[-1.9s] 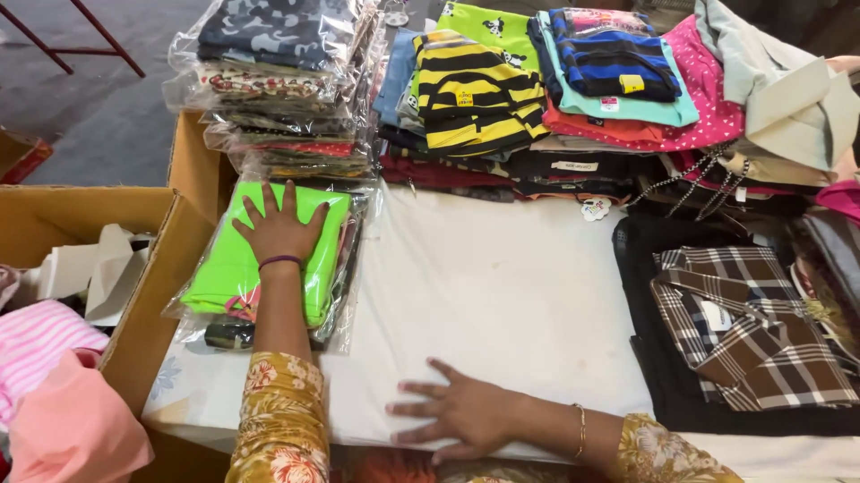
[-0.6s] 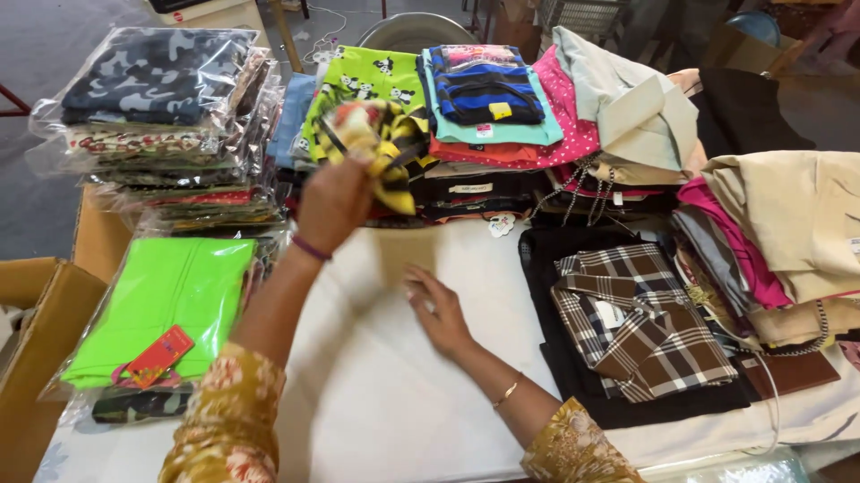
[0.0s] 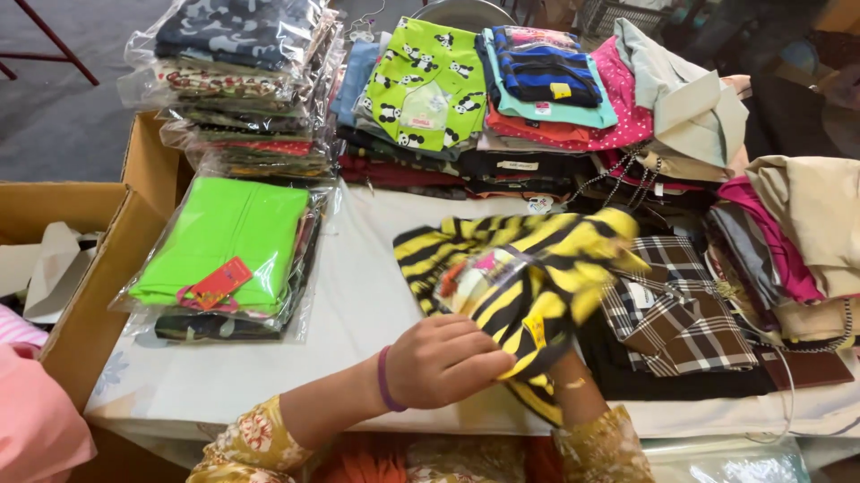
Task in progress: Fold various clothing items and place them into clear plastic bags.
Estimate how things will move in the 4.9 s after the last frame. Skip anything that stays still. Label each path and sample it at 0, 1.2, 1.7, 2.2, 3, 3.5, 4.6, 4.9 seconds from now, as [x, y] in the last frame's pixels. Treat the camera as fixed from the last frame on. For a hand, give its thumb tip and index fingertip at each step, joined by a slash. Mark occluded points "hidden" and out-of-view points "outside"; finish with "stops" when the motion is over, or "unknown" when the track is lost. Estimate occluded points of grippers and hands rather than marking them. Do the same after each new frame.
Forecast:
yellow and black striped shirt: [517, 295] [651, 350] [446, 287] [448, 291] [447, 312] [445, 295] [436, 309] [437, 306]
left hand: [501, 372]/[508, 357] [515, 430]/[518, 415] [339, 322]/[327, 317] [403, 246]/[404, 224] [349, 208]/[345, 207] [343, 199]/[346, 196] [325, 234]/[326, 230] [381, 292]/[385, 270]
right hand: [516, 261]/[492, 247] [684, 294]/[670, 268] [414, 211]/[410, 186] [456, 189]/[430, 190] [526, 263]/[526, 245] [556, 220]/[547, 211] [536, 245]/[533, 240] [508, 279]/[511, 252]

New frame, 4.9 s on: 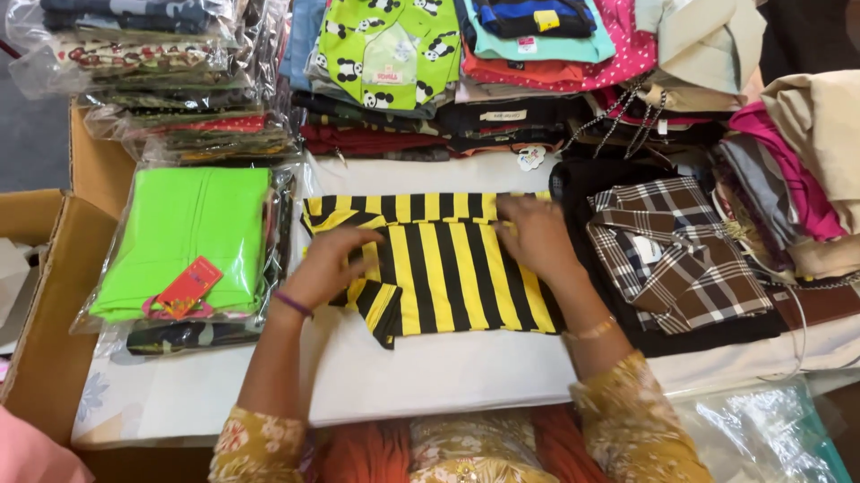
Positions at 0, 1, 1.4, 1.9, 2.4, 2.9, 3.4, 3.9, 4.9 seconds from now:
yellow and black striped shirt: [430, 266] [433, 240] [427, 237] [390, 243] [377, 251] [369, 245] [384, 252] [420, 243] [430, 249]
left hand: [371, 257]/[372, 234] [332, 213]/[319, 195] [371, 227]/[351, 192] [310, 194]/[330, 191] [339, 222]/[314, 186] [389, 241]/[359, 191] [445, 259]/[437, 211] [370, 236]/[357, 201] [413, 245]/[418, 218]
right hand: [501, 230]/[503, 202] [544, 228]/[539, 215] [520, 229]/[552, 224] [439, 198]/[449, 167] [428, 234]/[436, 205] [418, 261]/[417, 217] [441, 232]/[448, 187] [467, 237]/[462, 194] [455, 309]/[456, 279]

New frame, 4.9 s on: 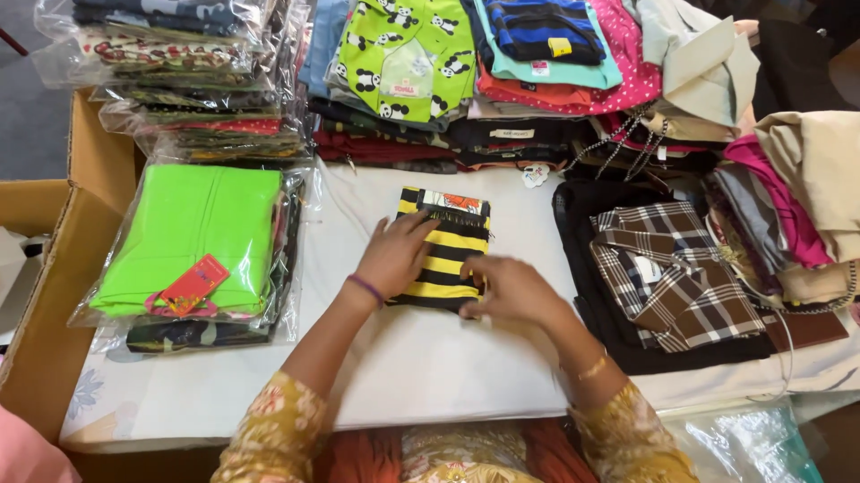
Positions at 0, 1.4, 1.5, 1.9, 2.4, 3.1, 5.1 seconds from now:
yellow and black striped shirt: [441, 250] [434, 241] [434, 241] [434, 241] [430, 264] [441, 194] hidden
blue and black striped shirt: [543, 30] outside outside [536, 153] [454, 205] [437, 272] [425, 245]
left hand: [423, 245]/[429, 219] [465, 254]/[460, 216] [465, 253]/[461, 216] [427, 212]/[445, 216] [381, 186]/[421, 202] [422, 222]/[429, 214] unknown
right hand: [464, 308]/[466, 279] [552, 8]/outside outside [531, 78]/[525, 63] [468, 211]/[432, 188] [488, 244]/[483, 237] [475, 205]/[486, 186]

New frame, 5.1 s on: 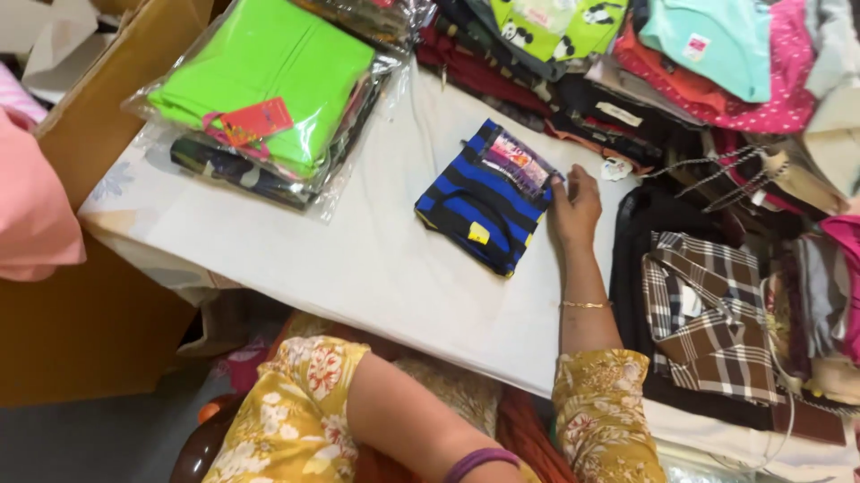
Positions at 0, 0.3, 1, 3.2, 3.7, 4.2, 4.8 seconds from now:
clear plastic bag: hidden hidden hidden hidden hidden [825, 366] [627, 252]
right hand: [559, 174]/[578, 159] [550, 179]/[571, 177] [527, 194]/[584, 146] unknown

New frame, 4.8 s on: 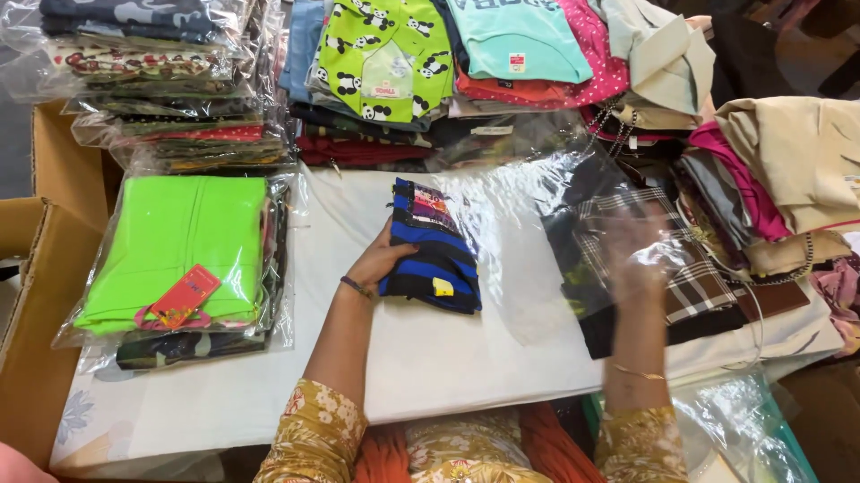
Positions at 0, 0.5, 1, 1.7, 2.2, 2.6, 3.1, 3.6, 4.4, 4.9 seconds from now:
yellow and black striped shirt: hidden hidden hidden [457, 238] [470, 221] [511, 209] [474, 223] [458, 242] [468, 365] [476, 331]
blue and black striped shirt: [433, 247] [382, 223] [435, 203] [490, 282] [481, 277] [511, 266] [504, 266] [490, 279] [517, 399] [506, 356]
clear plastic bag: [558, 241] [516, 245] [477, 296] [419, 269] [397, 255] [387, 240] [363, 275] [355, 262] [398, 272] [386, 239]
left hand: [416, 248]/[413, 210] [369, 226]/[364, 190] [406, 214]/[406, 182] [420, 194]/[424, 197] [403, 211]/[401, 197] [322, 221]/[310, 202] [343, 296]/[327, 233] [371, 285]/[374, 281] [420, 268]/[437, 230] [459, 262]/[470, 249]
right hand: [648, 214]/[638, 204] [500, 298]/[497, 247] [480, 200]/[448, 204] [457, 216]/[450, 212] [479, 197]/[476, 191] [522, 182]/[517, 178] [468, 200]/[467, 193] [449, 222]/[446, 217] [456, 353]/[445, 341] [468, 295]/[460, 270]

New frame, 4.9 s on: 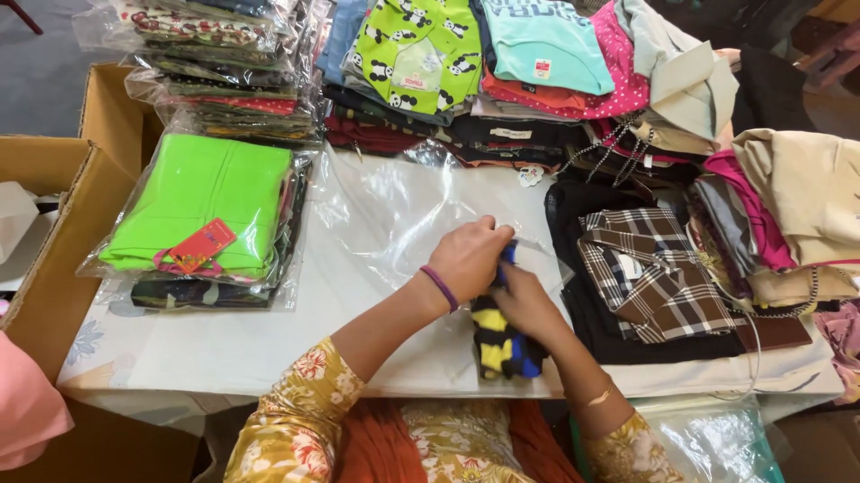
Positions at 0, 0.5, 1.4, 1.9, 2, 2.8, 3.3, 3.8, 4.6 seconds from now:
yellow and black striped shirt: [497, 329] [470, 219] [470, 275] [463, 279] [460, 268] hidden hidden hidden hidden
blue and black striped shirt: [524, 357] [491, 211] [478, 255] [461, 257] [457, 242] [443, 239] [440, 236] [438, 234] [425, 234]
clear plastic bag: [423, 228] [473, 195] [481, 254] [463, 277] [454, 266] [449, 252] stops
left hand: [491, 257]/[503, 246] [540, 291]/[543, 262] [486, 403]/[498, 363] [365, 196]/[364, 193] [373, 209]/[373, 193] [388, 208]/[390, 187] [398, 226]/[404, 220] [392, 266]/[392, 254] [372, 226]/[353, 190]
right hand: [494, 293]/[488, 269] [513, 238]/[489, 211] [470, 248]/[464, 220] [455, 261]/[438, 235] [445, 244]/[435, 226] [433, 211]/[437, 191] [443, 212]/[434, 192] [417, 279]/[418, 237] [460, 274]/[467, 235]

